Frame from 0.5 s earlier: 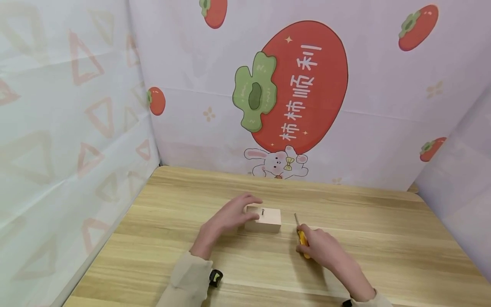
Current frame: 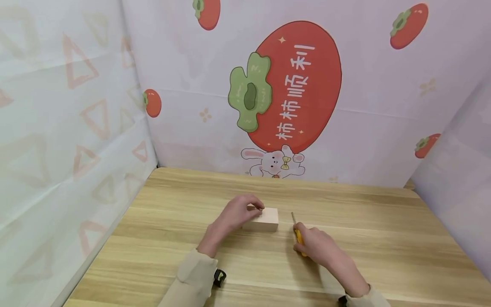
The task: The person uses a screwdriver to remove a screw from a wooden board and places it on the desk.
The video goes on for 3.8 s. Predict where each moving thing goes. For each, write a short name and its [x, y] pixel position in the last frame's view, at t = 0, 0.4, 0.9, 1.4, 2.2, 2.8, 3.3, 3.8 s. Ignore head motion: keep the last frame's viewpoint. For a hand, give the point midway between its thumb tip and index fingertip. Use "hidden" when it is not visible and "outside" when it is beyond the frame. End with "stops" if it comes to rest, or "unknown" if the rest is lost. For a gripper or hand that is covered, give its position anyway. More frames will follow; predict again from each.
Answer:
small dark screw: [260, 211] [261, 211] [261, 211] hidden hidden hidden [228, 225] [227, 226]
left hand: [263, 212] [262, 214] [264, 213] [264, 210] [255, 212] [234, 221] [229, 231] [227, 232]

